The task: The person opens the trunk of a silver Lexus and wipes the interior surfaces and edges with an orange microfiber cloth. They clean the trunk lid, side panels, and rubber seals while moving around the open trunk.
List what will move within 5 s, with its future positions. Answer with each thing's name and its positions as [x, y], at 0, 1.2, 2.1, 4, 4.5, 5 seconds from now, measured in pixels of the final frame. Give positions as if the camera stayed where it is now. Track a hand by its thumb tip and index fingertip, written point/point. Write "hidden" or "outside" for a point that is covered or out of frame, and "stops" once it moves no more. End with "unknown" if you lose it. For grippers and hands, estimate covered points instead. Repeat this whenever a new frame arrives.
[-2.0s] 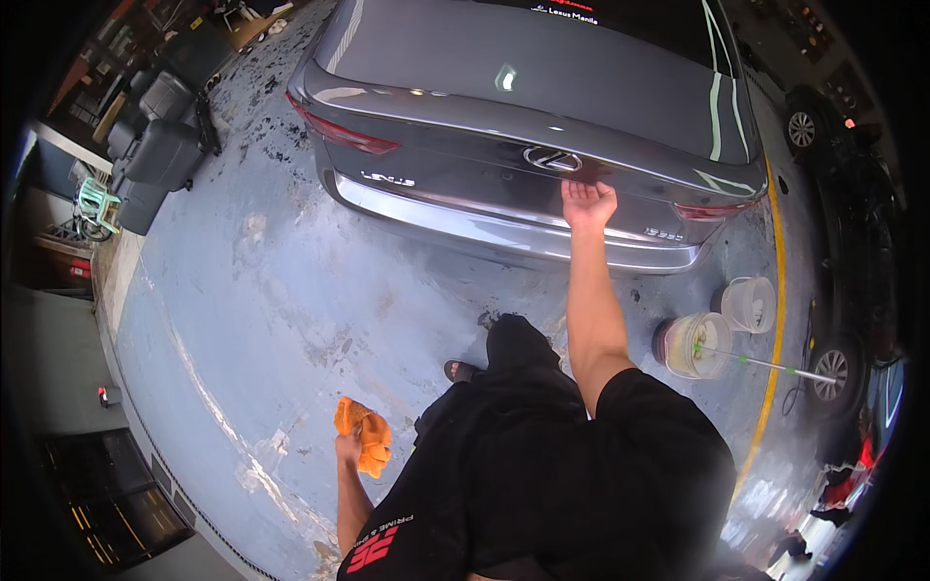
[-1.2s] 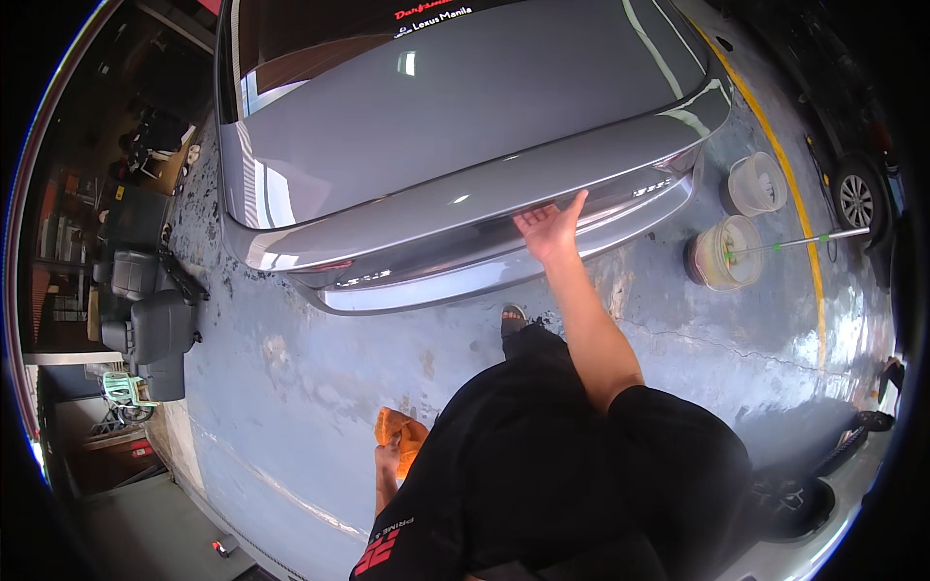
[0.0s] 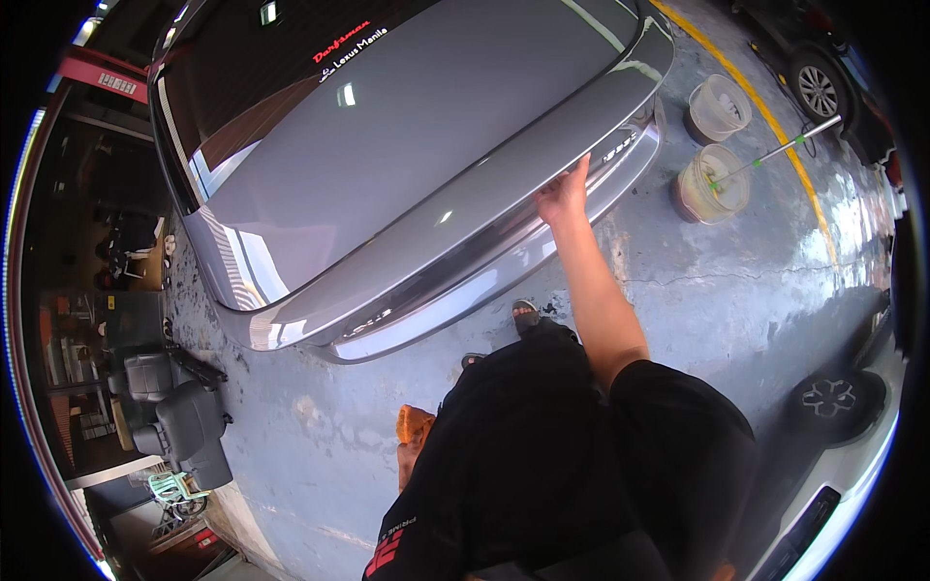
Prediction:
orange microfiber cloth: [414, 427] [403, 423] [390, 395] [406, 365] [404, 356] [403, 342]
silver Lexus trunk lid: [436, 189] [422, 189] [449, 165] hidden hidden [187, 6]
left hand: [420, 432]/[422, 441] [411, 434]/[409, 438] [400, 415]/[394, 414] [407, 369]/[395, 347] [405, 361]/[393, 343] [399, 345]/[388, 330]
right hand: [587, 152]/[543, 157] [602, 124]/[566, 137] [586, 127]/[562, 139] unknown

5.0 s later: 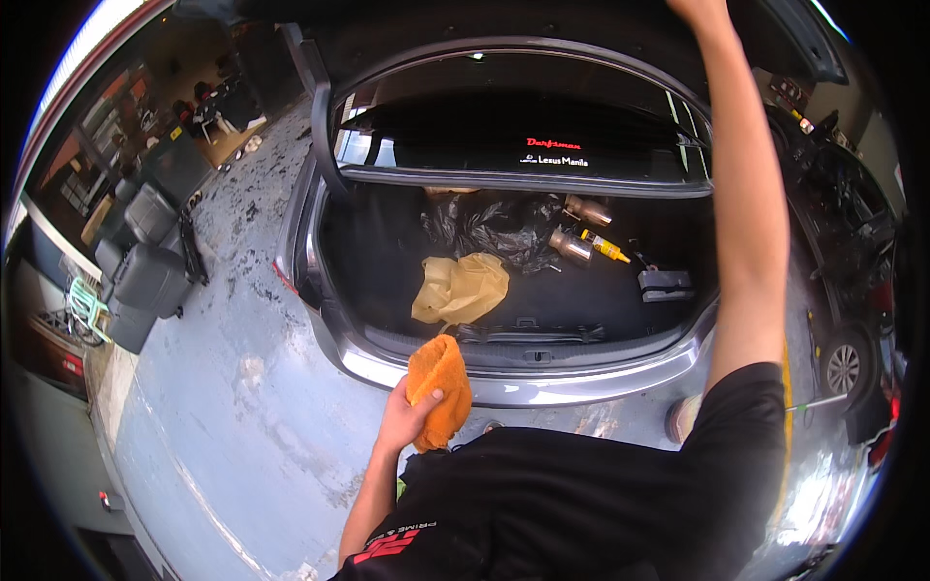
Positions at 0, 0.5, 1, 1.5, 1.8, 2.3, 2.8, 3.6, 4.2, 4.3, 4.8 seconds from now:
orange microfiber cloth: [440, 389] [444, 370] [386, 326] [320, 240] [326, 193] [324, 180] [333, 330] [368, 363] [309, 289] [329, 317] [357, 341]
silver Lexus trunk lid: [509, 17] [367, 26] stops
left hand: [440, 390]/[432, 373] [446, 390]/[440, 370] [297, 418]/[304, 412] [260, 397]/[268, 395] [254, 359]/[261, 359] [254, 313]/[264, 313] [247, 288]/[257, 288] [254, 309]/[264, 306] [255, 332]/[263, 325] [253, 324]/[263, 317] [311, 220]/[325, 208]
right hand: outside [449, 387]/[447, 368] [368, 337]/[377, 333] [305, 219]/[320, 217] [319, 169]/[336, 166] [315, 169]/[329, 168] [327, 333]/[337, 329] [368, 372]/[385, 367] [308, 304]/[317, 296] [338, 329]/[351, 328] [338, 322]/[350, 325]

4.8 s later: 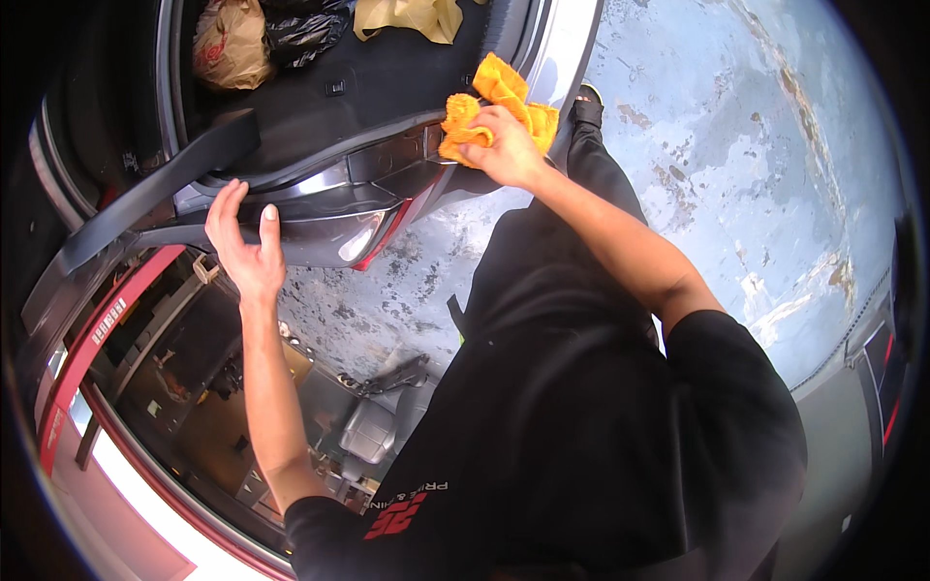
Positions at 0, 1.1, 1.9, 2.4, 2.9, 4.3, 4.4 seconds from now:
orange microfiber cloth: [498, 113] [511, 131] [514, 121] [506, 136] [498, 120] [465, 144] [473, 143]
right hand: [466, 147]/[469, 126] [437, 133]/[452, 137] [438, 142]/[455, 136] [444, 151]/[467, 139] [427, 158]/[437, 137] [418, 185]/[419, 149] [421, 179]/[425, 146]

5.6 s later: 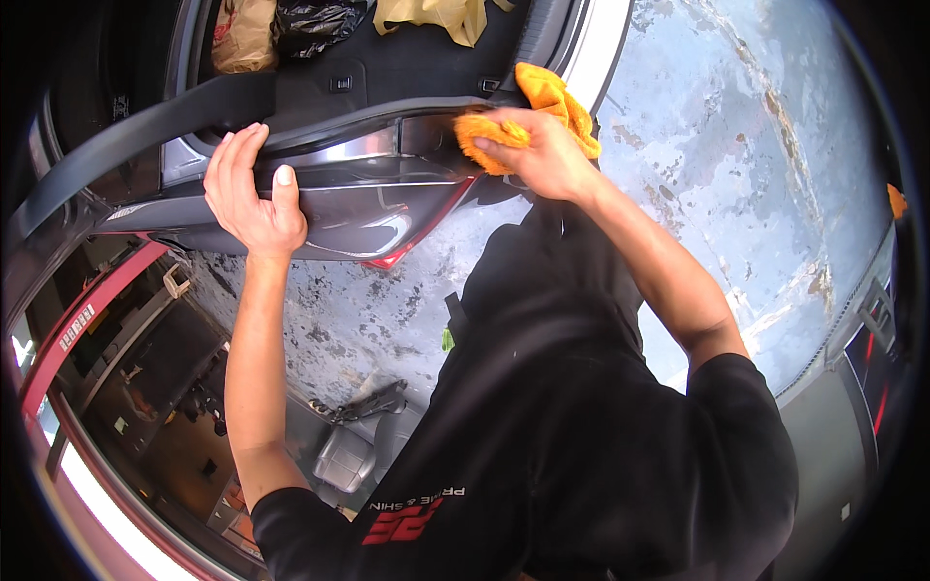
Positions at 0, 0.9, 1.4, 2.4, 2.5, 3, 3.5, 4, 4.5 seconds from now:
orange microfiber cloth: [532, 116] [495, 123] [540, 119] [570, 82] [570, 79] [535, 119] [539, 117] [540, 122] [545, 107]
left hand: [289, 161]/[265, 126] [288, 157]/[264, 124] [281, 163]/[258, 126] [277, 168]/[254, 130] [276, 168]/[253, 130] [280, 166]/[256, 127] [281, 165]/[257, 126] [279, 164]/[255, 128] [276, 183]/[250, 144]
right hand: [466, 148]/[460, 129] [466, 155]/[454, 142] [479, 145]/[468, 127] [525, 121]/[540, 120] [525, 115]/[537, 112] [472, 139]/[486, 137] [467, 141]/[493, 140] [482, 121]/[491, 117] [524, 118]/[544, 85]

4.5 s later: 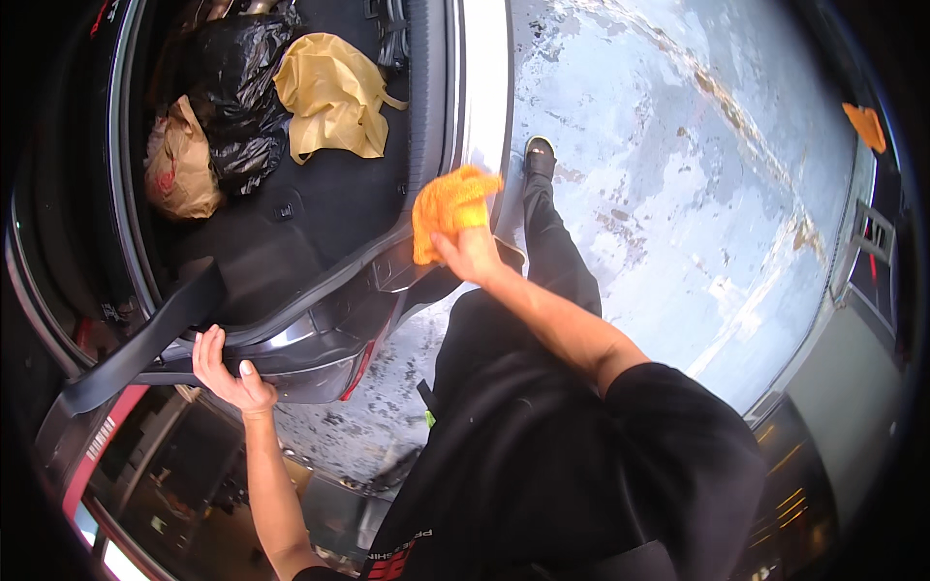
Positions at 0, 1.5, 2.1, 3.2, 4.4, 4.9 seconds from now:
orange microfiber cloth: [450, 211] [463, 181] [473, 156] [743, 77] outside hidden
left hand: [244, 360]/[217, 329] [242, 361]/[235, 346] [238, 358]/[233, 342] outside outside outside
right hand: [434, 228]/[445, 188] [467, 175]/[461, 148] [455, 165]/[458, 135] [835, 64]/[766, 33] unknown

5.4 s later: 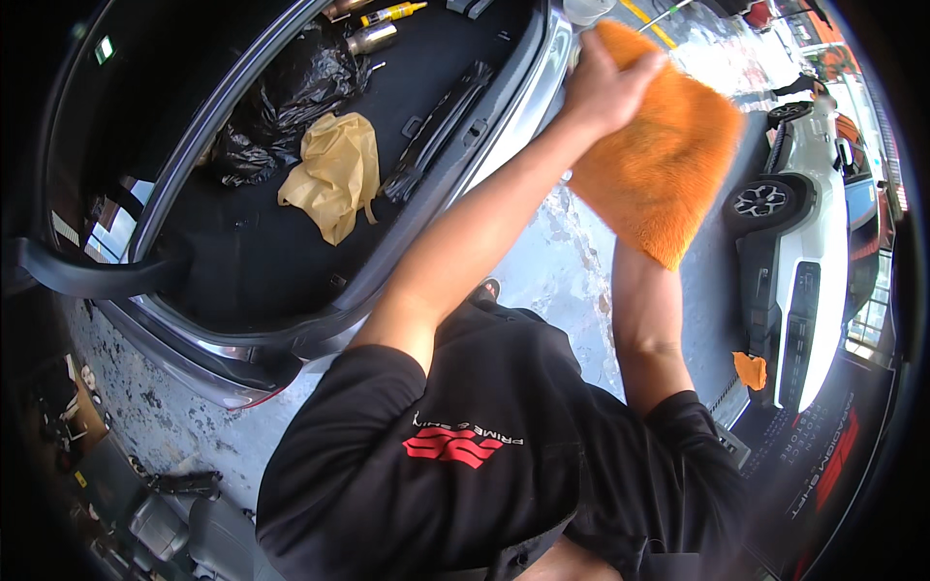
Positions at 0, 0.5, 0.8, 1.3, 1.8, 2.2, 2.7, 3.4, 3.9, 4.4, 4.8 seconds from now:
orange microfiber cloth: [654, 153] [542, 256] [452, 214] [443, 210] [494, 121] [424, 242] [488, 143] [500, 141] [548, 47] outside outside
left hand: [633, 77]/[618, 75] [447, 176]/[437, 167] [435, 150]/[430, 140] [426, 146]/[425, 139] [379, 154]/[377, 151] [398, 103]/[394, 98] [459, 60]/[452, 60] [500, 55]/[480, 54] [502, 60]/[490, 57] [500, 69]/[488, 65] [501, 74]/[490, 69]
right hand: [631, 125]/[641, 106] [565, 240]/[536, 227] [428, 232]/[442, 206] [425, 249]/[430, 225] [489, 142]/[491, 125] [416, 270]/[414, 239] [470, 162]/[478, 127] [485, 147]/[494, 121] [533, 55]/[546, 41] outside outside

